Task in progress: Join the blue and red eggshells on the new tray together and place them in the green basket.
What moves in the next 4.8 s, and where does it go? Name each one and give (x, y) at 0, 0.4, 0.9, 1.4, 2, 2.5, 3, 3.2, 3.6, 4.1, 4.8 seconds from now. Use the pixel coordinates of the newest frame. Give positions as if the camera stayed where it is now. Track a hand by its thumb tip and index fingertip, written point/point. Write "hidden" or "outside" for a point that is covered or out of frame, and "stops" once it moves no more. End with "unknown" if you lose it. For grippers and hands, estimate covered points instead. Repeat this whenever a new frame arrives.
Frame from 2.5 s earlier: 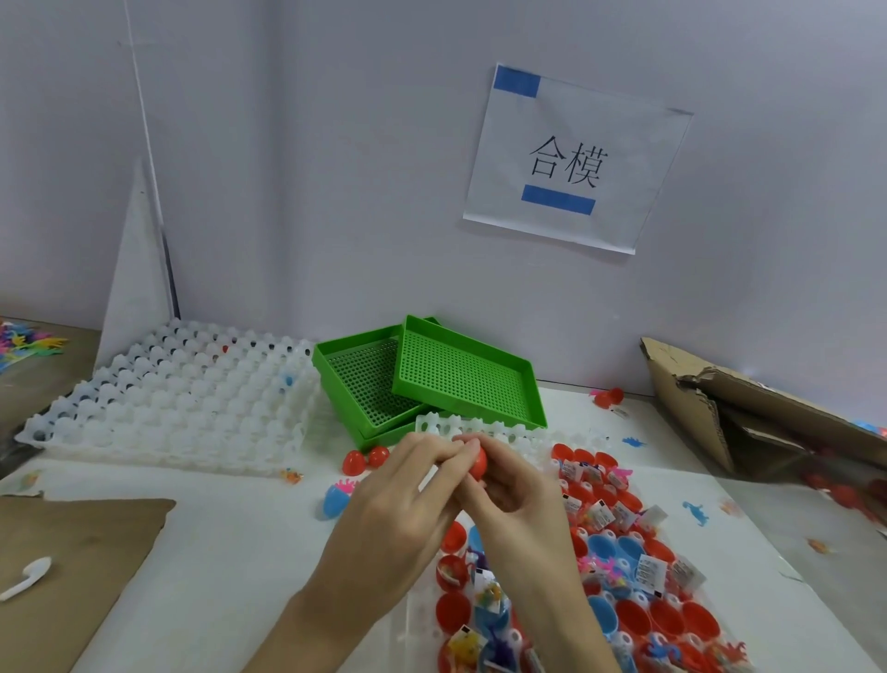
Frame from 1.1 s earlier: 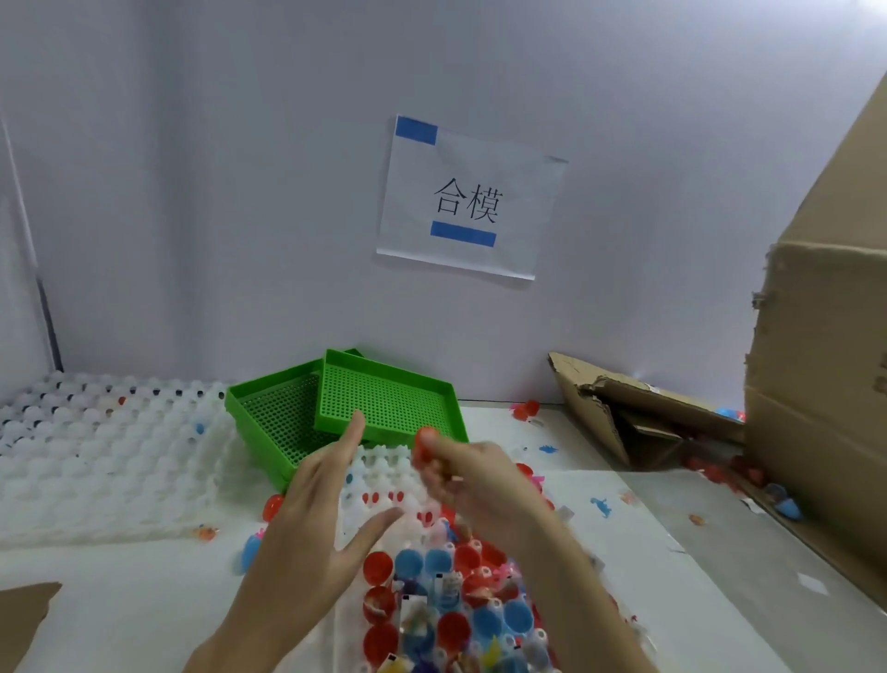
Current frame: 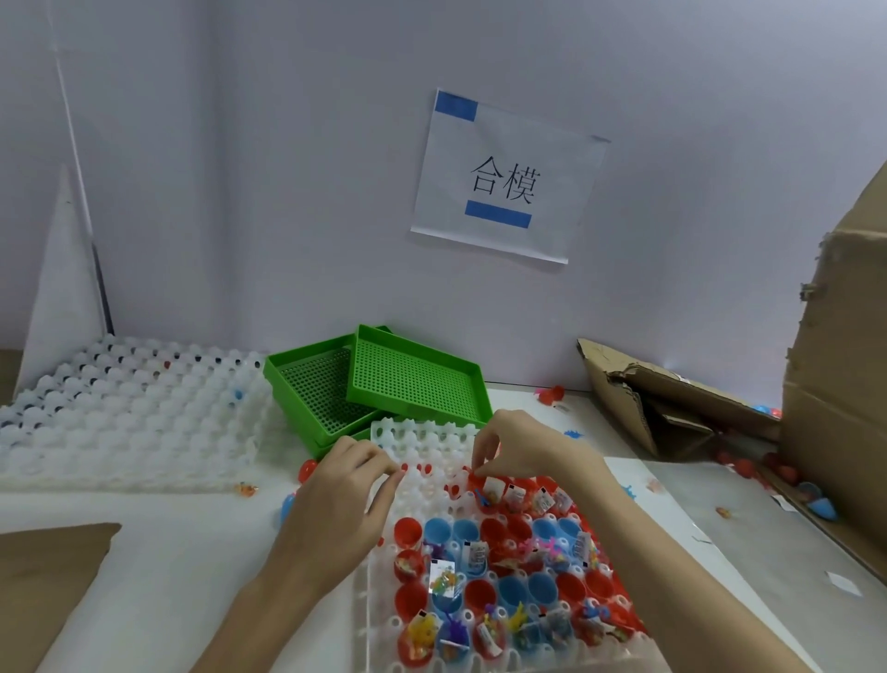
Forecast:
red plastic eggshell: (485, 487) (437, 472) (425, 453) (407, 451) (407, 446) (407, 448) (409, 446) (393, 448) stops
left hand: (398, 481)/(396, 482) (457, 507)/(429, 469) (420, 473)/(413, 452) (404, 457)/(402, 425) (402, 450)/(405, 438) (409, 448)/(395, 434) (401, 450)/(408, 433) (392, 445)/(388, 427) (385, 448)/(400, 432) (392, 447)/(390, 432) (385, 451)/(387, 449)
right hand: (477, 469)/(473, 466) (448, 449)/(450, 456) (448, 437)/(449, 445) (408, 449)/(411, 434) (417, 437)/(413, 430) (411, 444)/(408, 433) (417, 439)/(414, 430) (410, 442)/(407, 432) stops

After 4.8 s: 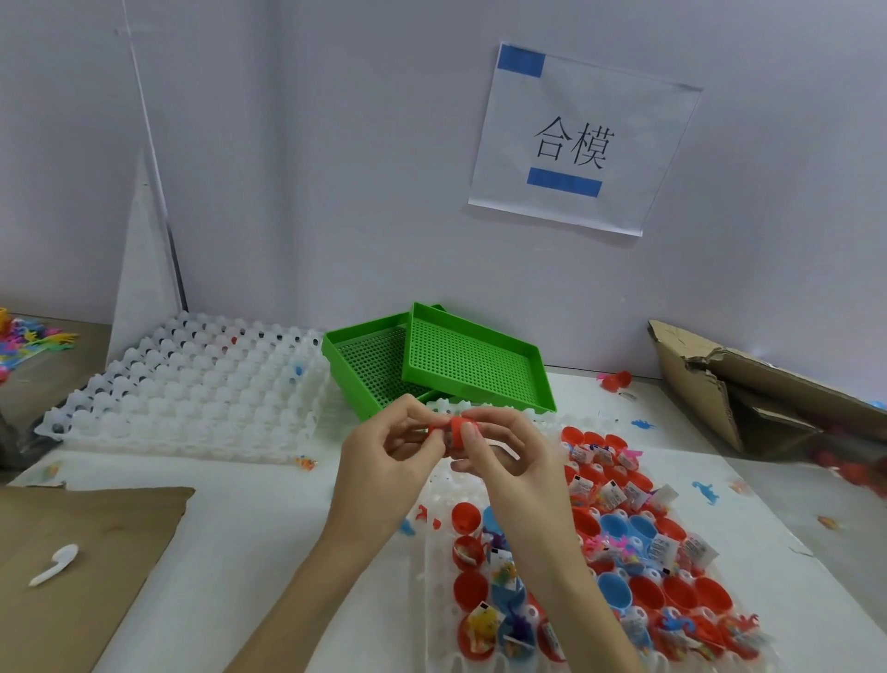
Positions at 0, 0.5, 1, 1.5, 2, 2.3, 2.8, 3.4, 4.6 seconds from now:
red plastic eggshell: (450, 432) (457, 425) (453, 428) (465, 422) (466, 425) (467, 423) (470, 427) (473, 429) (472, 437)
left hand: (444, 433)/(447, 431) (454, 429)/(459, 412) (456, 435)/(446, 417) (468, 440)/(467, 401) (470, 445)/(468, 398) (472, 446)/(463, 403) (459, 448)/(463, 407) (461, 454)/(467, 410) (470, 453)/(472, 418)
right hand: (464, 427)/(463, 417) (472, 421)/(474, 413) (465, 425)/(464, 413) (483, 416)/(480, 406) (478, 427)/(477, 405) (486, 424)/(476, 397) (443, 441)/(455, 407) (447, 439)/(451, 419) (458, 440)/(448, 432)

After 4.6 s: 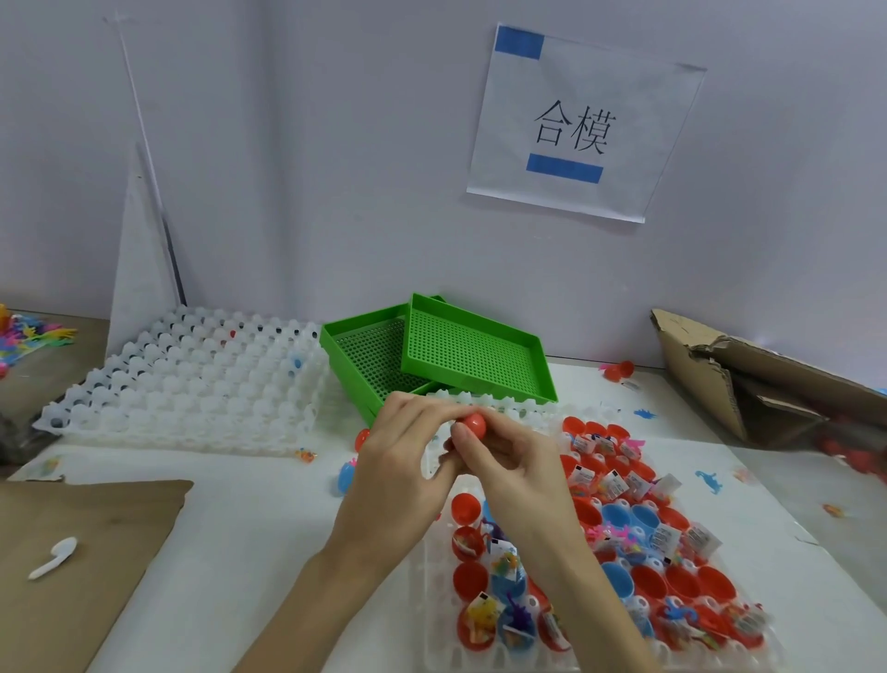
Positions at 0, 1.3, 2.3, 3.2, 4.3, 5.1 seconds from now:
red plastic eggshell: (578, 434) (578, 434) (579, 433) (472, 435) (467, 425) (468, 413)
left hand: (469, 443)/(470, 407) (461, 414)/(470, 438) (398, 397)/(427, 432) (468, 442)/(466, 432) (464, 431)/(471, 407) (465, 421)/(468, 391)
right hand: (457, 430)/(446, 422) (464, 437)/(468, 402) (586, 416)/(572, 410) (492, 416)/(489, 416) (490, 417)/(482, 403) (485, 411)/(484, 396)

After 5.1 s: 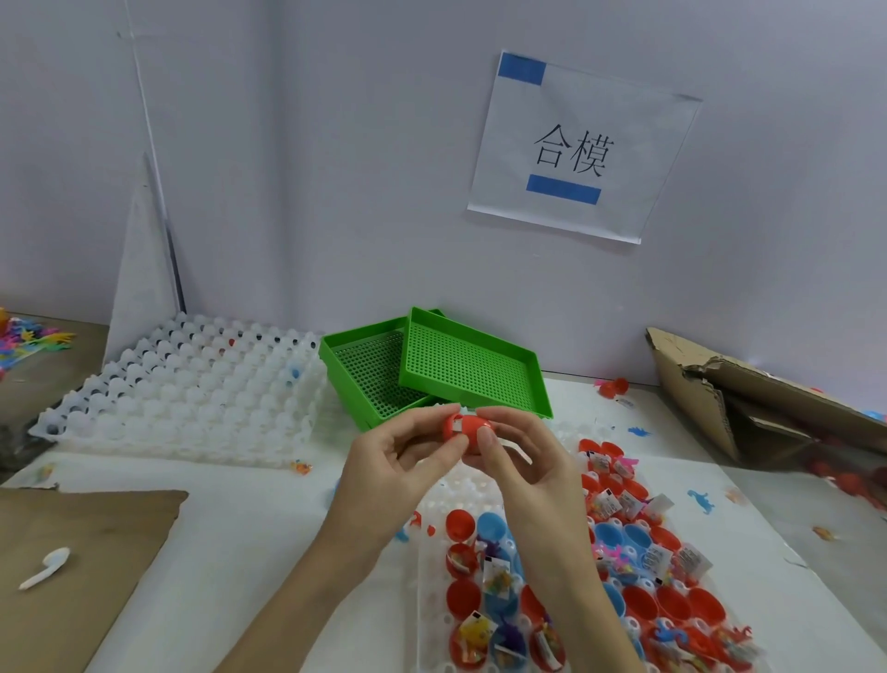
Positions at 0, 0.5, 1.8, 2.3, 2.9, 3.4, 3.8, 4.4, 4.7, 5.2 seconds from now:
red plastic eggshell: (464, 432) (465, 436) (464, 433) (463, 435) (469, 441) (474, 448) (476, 447) (474, 451) (464, 442) (470, 445)
left hand: (462, 439)/(465, 409) (473, 453)/(464, 411) (466, 452)/(462, 403) (452, 454)/(458, 410) (456, 464)/(463, 416) (458, 477)/(463, 430) (459, 466)/(460, 425) (467, 464)/(460, 433) (474, 458)/(459, 434) (458, 424)/(482, 453)
right hand: (481, 429)/(480, 414) (484, 428)/(475, 415) (481, 431)/(476, 412) (442, 454)/(464, 410) (455, 448)/(450, 431) (454, 453)/(455, 442) (455, 449)/(454, 439) (455, 452)/(452, 462) (450, 445)/(455, 420) (452, 462)/(457, 412)

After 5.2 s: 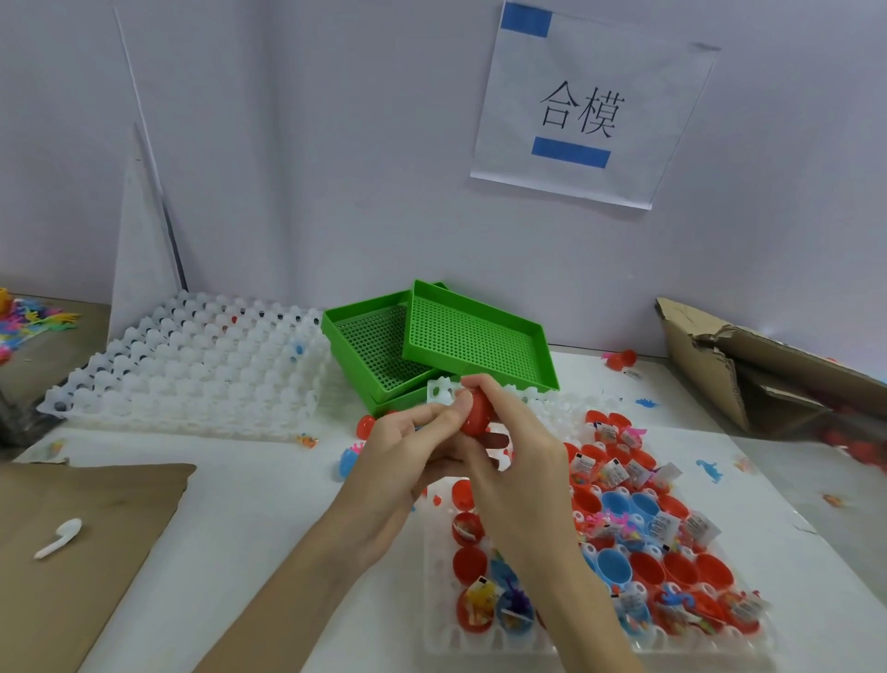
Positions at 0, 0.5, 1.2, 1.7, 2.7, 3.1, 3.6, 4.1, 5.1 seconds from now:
left hand: (462, 393)/(487, 422) (468, 406)/(491, 411) (467, 407)/(475, 406) (471, 406)/(485, 412) (475, 413)/(472, 404) (474, 412)/(470, 396) (479, 406)/(469, 404) (447, 387)/(467, 406) (414, 388)/(445, 429)
right hand: (457, 432)/(461, 381) (454, 429)/(455, 394) (455, 428)/(461, 376) (458, 426)/(467, 382) (454, 430)/(471, 372) (454, 431)/(466, 382) (459, 428)/(466, 396) (447, 426)/(467, 380) (613, 342)/(598, 341)

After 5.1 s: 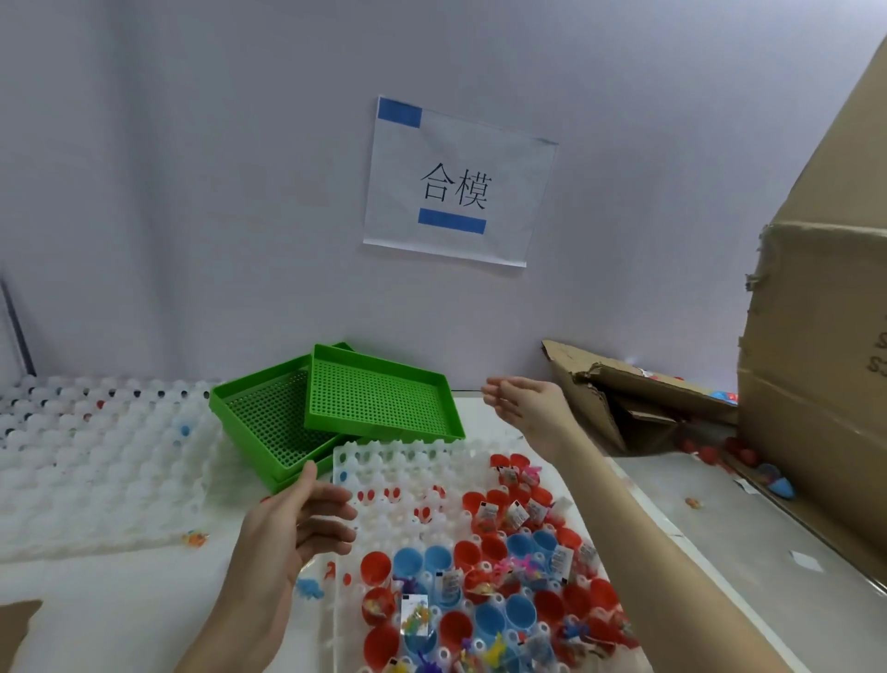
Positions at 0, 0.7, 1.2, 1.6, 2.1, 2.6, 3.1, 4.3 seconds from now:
red plastic eggshell: (480, 509) (465, 483) (385, 506) (366, 513) (370, 498) (364, 492) (361, 494) (378, 486)
left hand: (313, 464)/(349, 502) (343, 481)/(352, 495) (394, 516)/(385, 503) (391, 506)/(355, 487) (379, 500)/(379, 482) (381, 499)/(370, 470) (379, 502)/(366, 464) (369, 499)/(380, 467)
right hand: (504, 390)/(493, 389) (472, 457)/(467, 460) (410, 471)/(411, 477) (389, 498)/(383, 484) (394, 477)/(387, 469) (392, 473)/(383, 470) (391, 479)/(379, 458) (372, 494)/(382, 449)

